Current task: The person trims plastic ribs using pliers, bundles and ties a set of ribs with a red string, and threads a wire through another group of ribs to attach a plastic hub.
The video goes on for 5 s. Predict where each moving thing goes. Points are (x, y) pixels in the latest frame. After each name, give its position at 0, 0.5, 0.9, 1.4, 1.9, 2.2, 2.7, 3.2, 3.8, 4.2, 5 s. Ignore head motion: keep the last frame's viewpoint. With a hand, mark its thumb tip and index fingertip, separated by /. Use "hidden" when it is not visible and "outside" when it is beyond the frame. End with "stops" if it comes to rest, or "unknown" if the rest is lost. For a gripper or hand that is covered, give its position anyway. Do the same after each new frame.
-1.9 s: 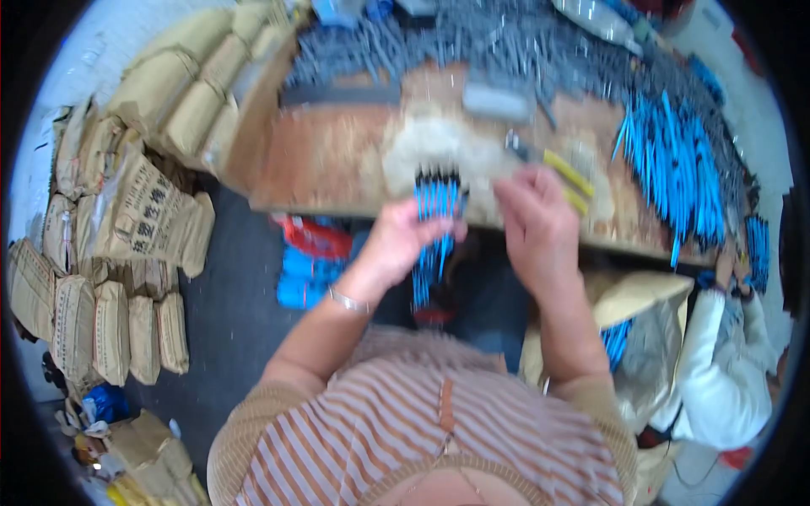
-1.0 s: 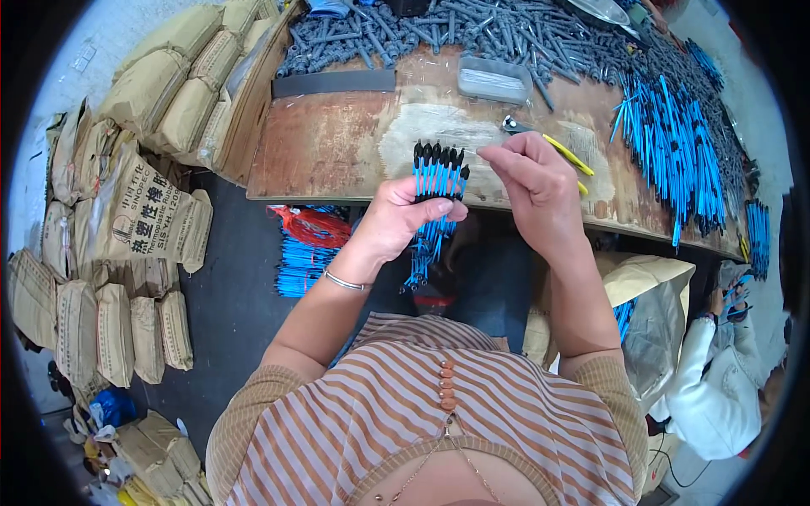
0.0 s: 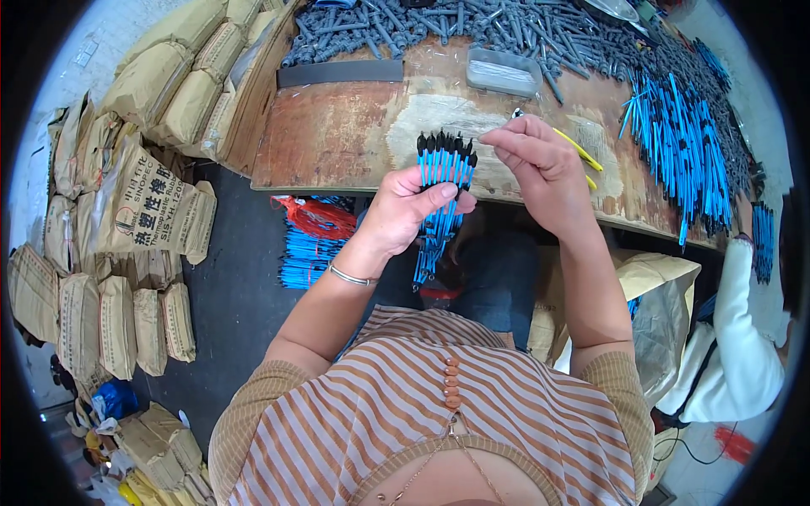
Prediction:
thin metal wire: (476, 140) (476, 135) (475, 138) (468, 134) (459, 135) (457, 136) (456, 142) (452, 142) (444, 147) stops
right hand: (502, 151)/(487, 139) (507, 148)/(486, 132) (490, 152)/(481, 135) (495, 146)/(484, 129) (491, 146)/(473, 129) (491, 148)/(473, 129) (494, 161)/(472, 140) (485, 154)/(464, 138) (474, 154)/(459, 140) (475, 156)/(460, 142) (480, 163)/(462, 148)

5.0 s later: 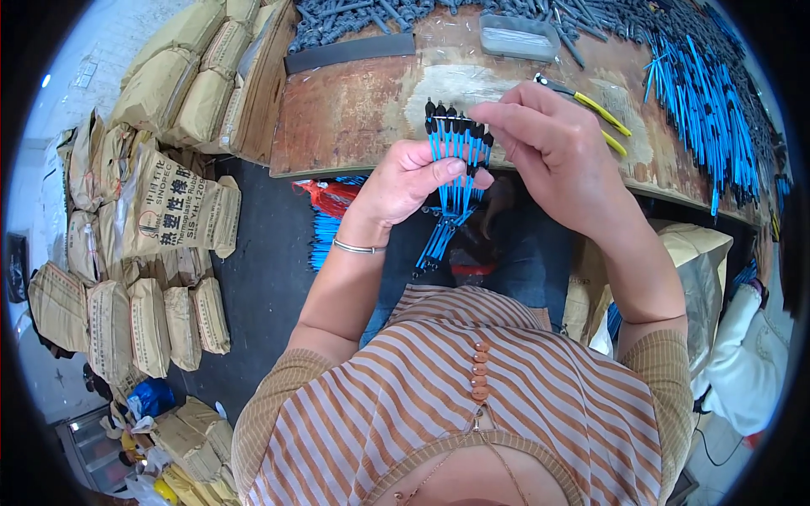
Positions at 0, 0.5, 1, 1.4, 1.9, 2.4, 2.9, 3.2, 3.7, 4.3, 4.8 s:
bundle of blue plastic ribs with black tips: (456, 180) (458, 183) (459, 182) (461, 172) (468, 176) (477, 176) (473, 173) (472, 190) (470, 179) (468, 181) (475, 187)
thin metal wire: (463, 119) (466, 124) (460, 120) (474, 138) (487, 155) (482, 157) (482, 148) (487, 178) (472, 161) (472, 159) (477, 168)
left hand: (461, 165)/(480, 156) (464, 167)/(483, 159) (471, 170)/(485, 159) (474, 167)/(483, 154) (485, 182)/(493, 168) (494, 184)/(499, 162) (495, 179)/(499, 159) (483, 195)/(496, 180) (485, 182)/(497, 167) (484, 181)/(496, 167) (489, 187)/(498, 174)
right hand: (505, 130)/(484, 114) (505, 132)/(480, 114) (500, 132)/(469, 103) (537, 149)/(532, 87) (594, 67)/(570, 62) (537, 34)/(537, 30) (565, 22)/(562, 21) (559, 162)/(549, 153) (559, 158)/(552, 138) unknown

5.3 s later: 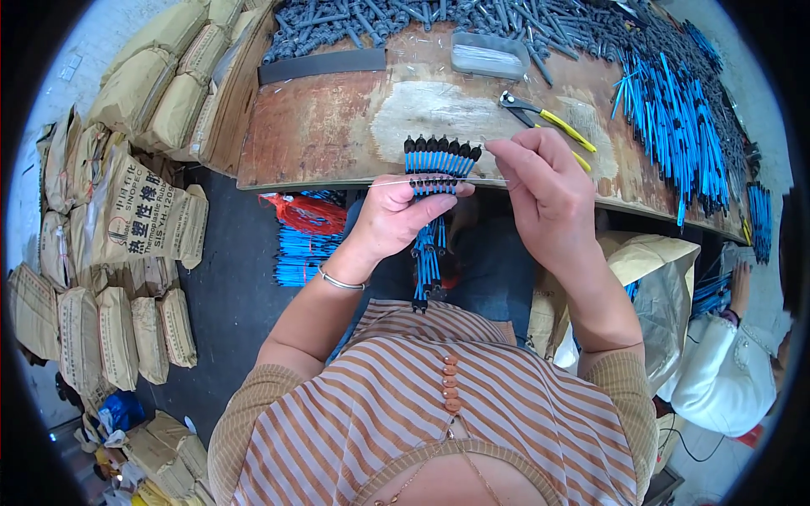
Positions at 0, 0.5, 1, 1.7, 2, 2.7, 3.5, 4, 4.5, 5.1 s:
bundle of blue plastic ribs with black tips: (434, 200) (430, 203) (423, 201) (422, 203) (424, 206) (421, 210) (411, 144) (430, 257) (424, 239) (432, 235)
thin metal wire: (437, 180) (430, 182) (415, 179) (410, 180) (415, 185) (411, 192) (423, 283) (431, 345) (420, 327) (431, 321)
thin metal wire: (483, 144) (463, 141) (441, 142) (428, 143) (422, 149) (408, 154) (429, 256) (439, 310) (430, 279) (442, 269)
left hand: (449, 202)/(458, 191) (443, 203)/(453, 192) (437, 200)/(442, 188) (435, 198)/(445, 184) (436, 202)/(446, 190) (439, 210)/(452, 195) (425, 125)/(432, 112) (446, 280)/(461, 263) (424, 273)/(437, 250) (430, 262)/(442, 242)
right hand: (507, 164)/(494, 145) (495, 155)/(476, 137) (481, 148)/(458, 137) (463, 162)/(448, 140) (460, 164)/(442, 140) (449, 169)/(427, 144) (556, 119)/(554, 89) (506, 52)/(514, 55) (493, 48)/(495, 44) (503, 82)/(497, 75)

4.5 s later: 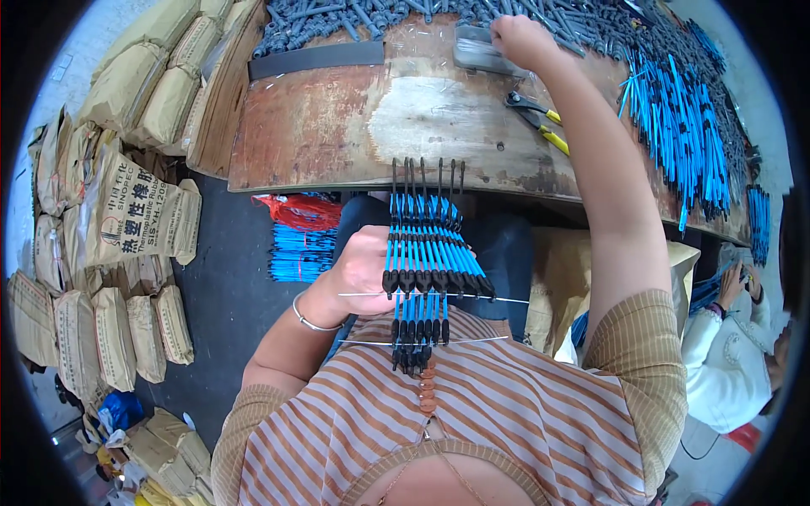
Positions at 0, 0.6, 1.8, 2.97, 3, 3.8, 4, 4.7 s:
bundle of blue plastic ribs with black tips: (427, 253) (435, 248) (433, 258) (412, 241) stops
thin metal wire: (423, 344) (433, 336) (425, 343) (407, 319) (407, 319) (399, 314) (402, 313) (402, 306)
thin metal wire: (433, 295) (445, 283) (440, 301) (421, 274) (421, 274) (413, 264) (415, 265) (415, 256)
left hand: (427, 288)/(441, 265) (432, 275)/(445, 256) (432, 291)/(451, 266) (418, 277)/(431, 254) (417, 277)/(430, 254) (418, 275)/(425, 258) stops
right hand: (499, 44)/(500, 40) (510, 82)/(504, 74) (484, 157)/(477, 149) (457, 141)/(450, 134) (457, 140)/(450, 133) (458, 143)/(434, 139) (479, 145)/(457, 140) (475, 144)/(458, 140)

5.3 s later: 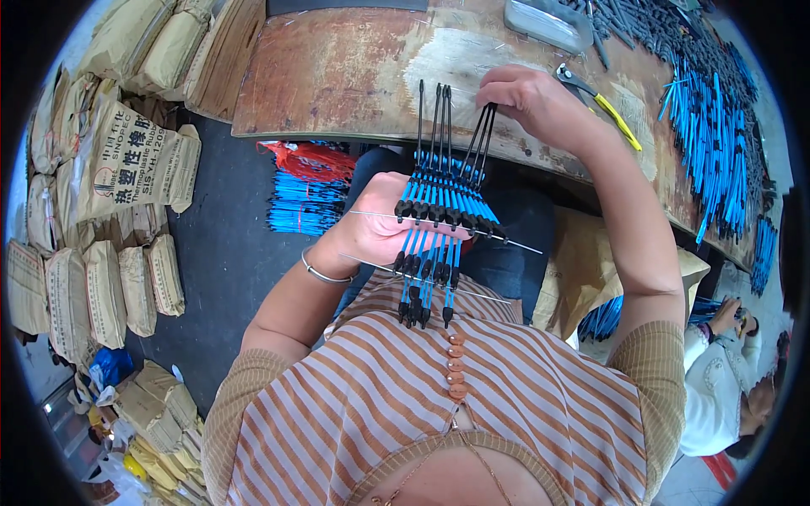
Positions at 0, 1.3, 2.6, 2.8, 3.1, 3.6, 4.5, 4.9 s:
bundle of blue plastic ribs with black tips: (442, 197) (438, 194) (442, 272) (452, 211) (474, 213) (469, 217) (455, 228) (456, 220)
thin metal wire: (427, 281) (421, 274) (443, 282) (453, 178) (480, 174) (477, 174) (469, 193) (464, 182)
thin metal wire: (447, 224) (439, 217) (449, 238) (461, 153) (470, 157) (484, 165) (470, 175) (465, 172)
left hand: (450, 239)/(462, 223) (444, 236)/(455, 217) (457, 302)/(470, 292) (470, 230)/(475, 220) (492, 224)/(497, 214) (487, 226)/(492, 211) (479, 218)/(492, 188) (474, 207)/(482, 183)
right hand: (501, 106)/(487, 100) (495, 94)/(460, 92) (459, 254)/(436, 239) (471, 231)/(448, 214) (499, 232)/(499, 168) (477, 231)/(472, 193) (435, 223)/(465, 187) (435, 217)/(465, 181)

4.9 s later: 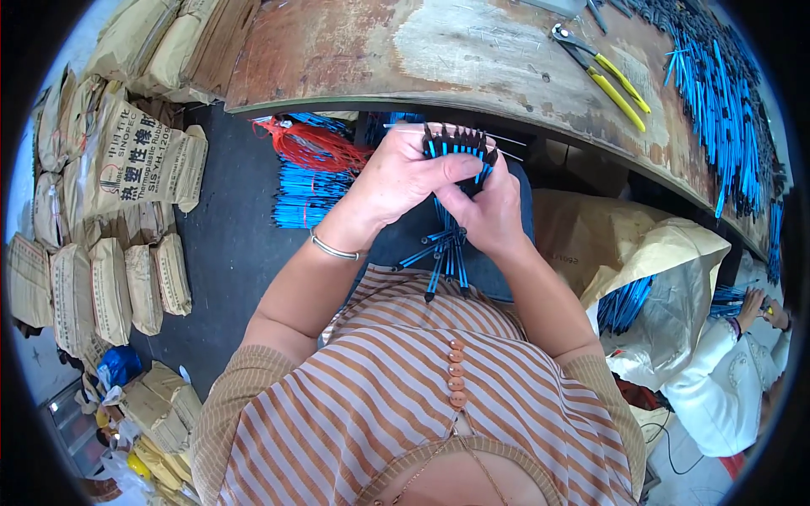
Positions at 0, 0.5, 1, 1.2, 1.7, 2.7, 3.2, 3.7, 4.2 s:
bundle of blue plastic ribs with black tips: (456, 183) (465, 187) (469, 185) (470, 182) (464, 187) (465, 169) (463, 169) (458, 175) (452, 174)
thin metal wire: (462, 139) (467, 153) (473, 147) (473, 144) (468, 141) (468, 124) (468, 119) (468, 122) (443, 120)
thin metal wire: (462, 128) (477, 145) (458, 141) (461, 140) (461, 136) (464, 117) (473, 127) (473, 134) hidden
gray plastic hub: hidden hidden hidden hidden (420, 62) (437, 98) (435, 103) (434, 115) (427, 112)
left hand: (473, 164)/(482, 142) (438, 142)/(439, 104) outside outside (403, 32)/(429, 36) (427, 96)/(443, 71) (446, 135)/(441, 77) (433, 141)/(432, 95) (423, 141)/(422, 97)
right hand: (433, 183)/(464, 143) (445, 178)/(467, 155) (447, 174)/(470, 151) (450, 173)/(471, 154) (444, 181)/(466, 154) (442, 167)/(471, 140) stops

